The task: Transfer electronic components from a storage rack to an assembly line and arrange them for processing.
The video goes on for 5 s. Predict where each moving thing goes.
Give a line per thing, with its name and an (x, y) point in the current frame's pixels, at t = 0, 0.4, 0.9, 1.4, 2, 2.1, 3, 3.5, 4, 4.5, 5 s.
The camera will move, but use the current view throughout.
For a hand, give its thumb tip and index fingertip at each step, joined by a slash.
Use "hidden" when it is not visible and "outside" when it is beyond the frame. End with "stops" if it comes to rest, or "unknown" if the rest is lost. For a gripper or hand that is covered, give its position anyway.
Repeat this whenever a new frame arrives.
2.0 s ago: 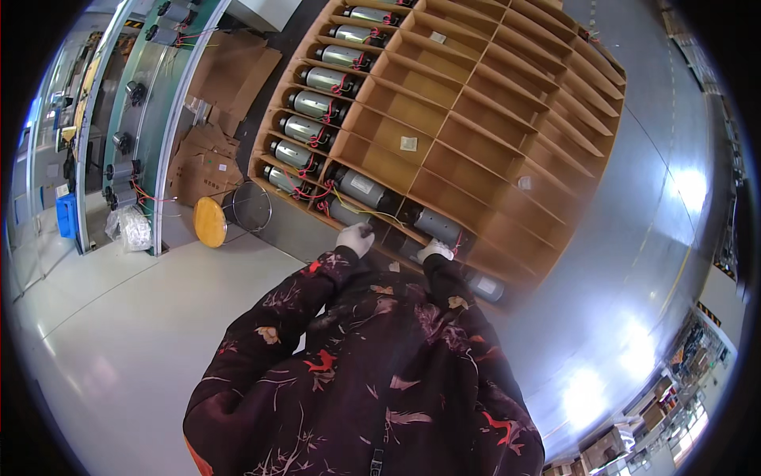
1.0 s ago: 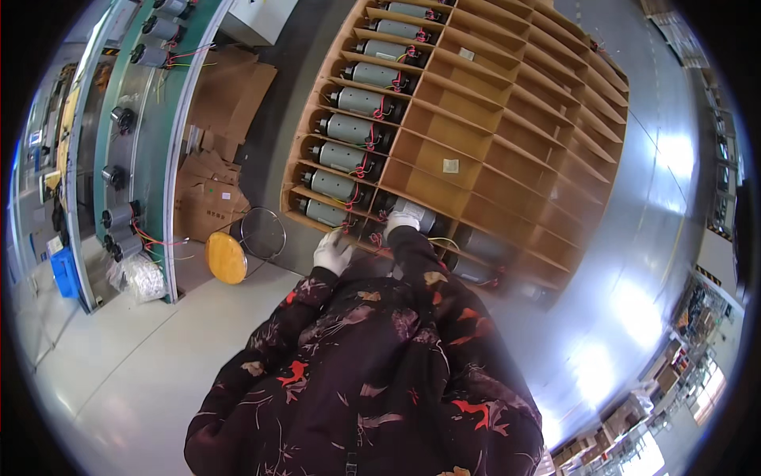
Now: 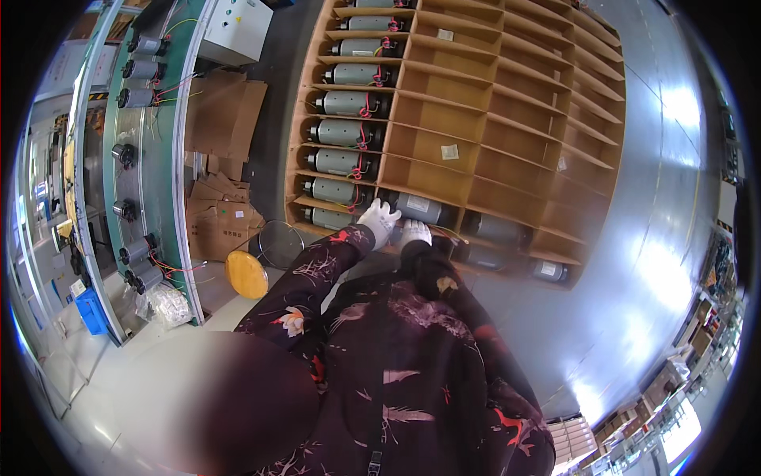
grey cylindrical motor with wires: (124, 155) (124, 155) (124, 155) (124, 155) (124, 155) (124, 155) (127, 169) (130, 177) (137, 202) (120, 212) (111, 217)
left hand: (388, 232)/(392, 219) (387, 234)/(384, 222) (383, 238)/(385, 223) (325, 265)/(322, 262) (290, 286)/(294, 288) (264, 279)/(268, 281) (222, 226)/(231, 231) (173, 223)/(180, 227) (160, 182)/(160, 194) (144, 194)/(141, 206) (136, 201)/(131, 222)
right hand: (393, 239)/(407, 222) (405, 235)/(413, 229) (439, 242)/(443, 233) (453, 234)/(452, 223) (383, 179)/(399, 172) (295, 185)/(304, 170) (142, 128)/(141, 124) (153, 174)/(156, 166) (136, 206)/(140, 204) (129, 184)/(136, 183) (74, 184)/(71, 176)

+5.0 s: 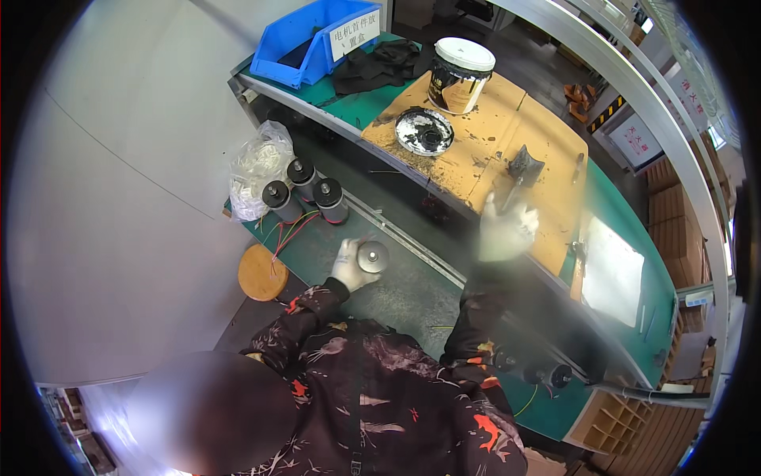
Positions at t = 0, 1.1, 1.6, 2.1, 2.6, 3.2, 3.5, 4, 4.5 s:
grey cylindrical motor with wires: (372, 257) (368, 256) (368, 256) (368, 256) (368, 256) (367, 255) (353, 248) (307, 220) (307, 220)
black paintbrush: (512, 195) (453, 126) (383, 234) (384, 236) (385, 239) (529, 198) (517, 202) (521, 203) (527, 199)
left hand: (378, 275)/(363, 240) (299, 299)/(303, 303) (299, 296)/(305, 300) (300, 297)/(305, 300) (286, 298)/(291, 300) (382, 277)/(369, 241) (369, 262)/(347, 234) (317, 234)/(293, 213) (458, 255)/(465, 235)
right hand: (503, 199)/(522, 202) (450, 117)/(460, 124) (381, 228)/(387, 230) (384, 230)/(390, 233) (384, 232)/(390, 235) (542, 187)/(530, 187) (540, 194)/(529, 193) (543, 197)/(537, 197) (551, 200)/(539, 199)

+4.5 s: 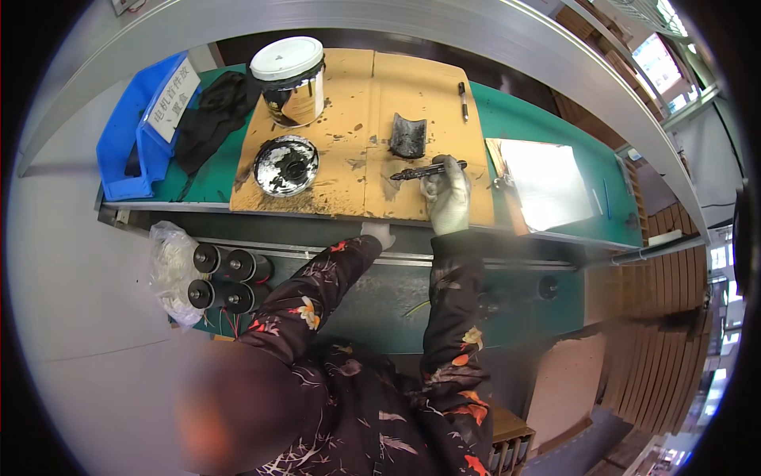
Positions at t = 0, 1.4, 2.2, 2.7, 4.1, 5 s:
black paintbrush: (428, 170) (425, 170) (325, 142) (336, 162) (346, 254) (345, 285)
left hand: (392, 237)/(388, 215) (348, 308)/(327, 279) (303, 339)/(301, 339) (302, 346)/(300, 346) (301, 348)/(298, 348) unknown
right hand: (453, 159)/(441, 163) (454, 152)/(440, 148) (324, 125)/(332, 125) (328, 157)/(336, 153) (334, 239)/(339, 235) (343, 274)/(348, 270)

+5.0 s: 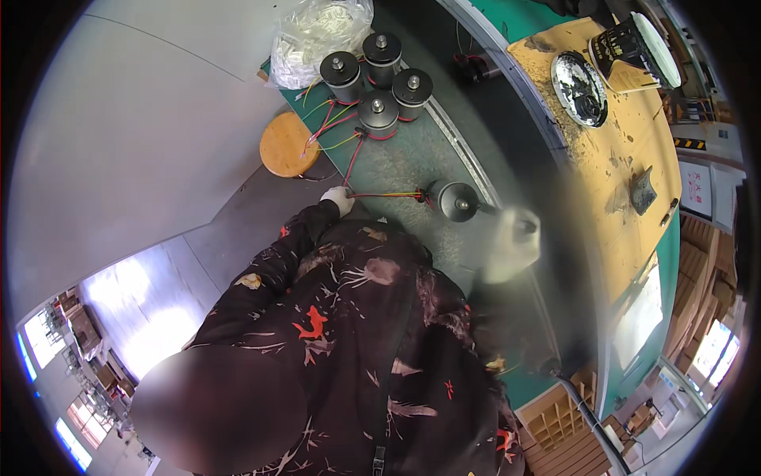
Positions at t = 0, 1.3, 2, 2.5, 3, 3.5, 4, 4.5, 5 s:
black paintbrush: (502, 215) (517, 231) (629, 157) (474, 225) (472, 221) (474, 223) (507, 230) (606, 215) (616, 198)
right hand: (513, 207)/(516, 208) (530, 220)/(537, 217) (634, 150)/(637, 154) (488, 222)/(492, 223) (481, 219)/(482, 220) (481, 219)/(482, 221) (533, 235)/(532, 229) (599, 206)/(630, 212) (530, 230)/(528, 229)

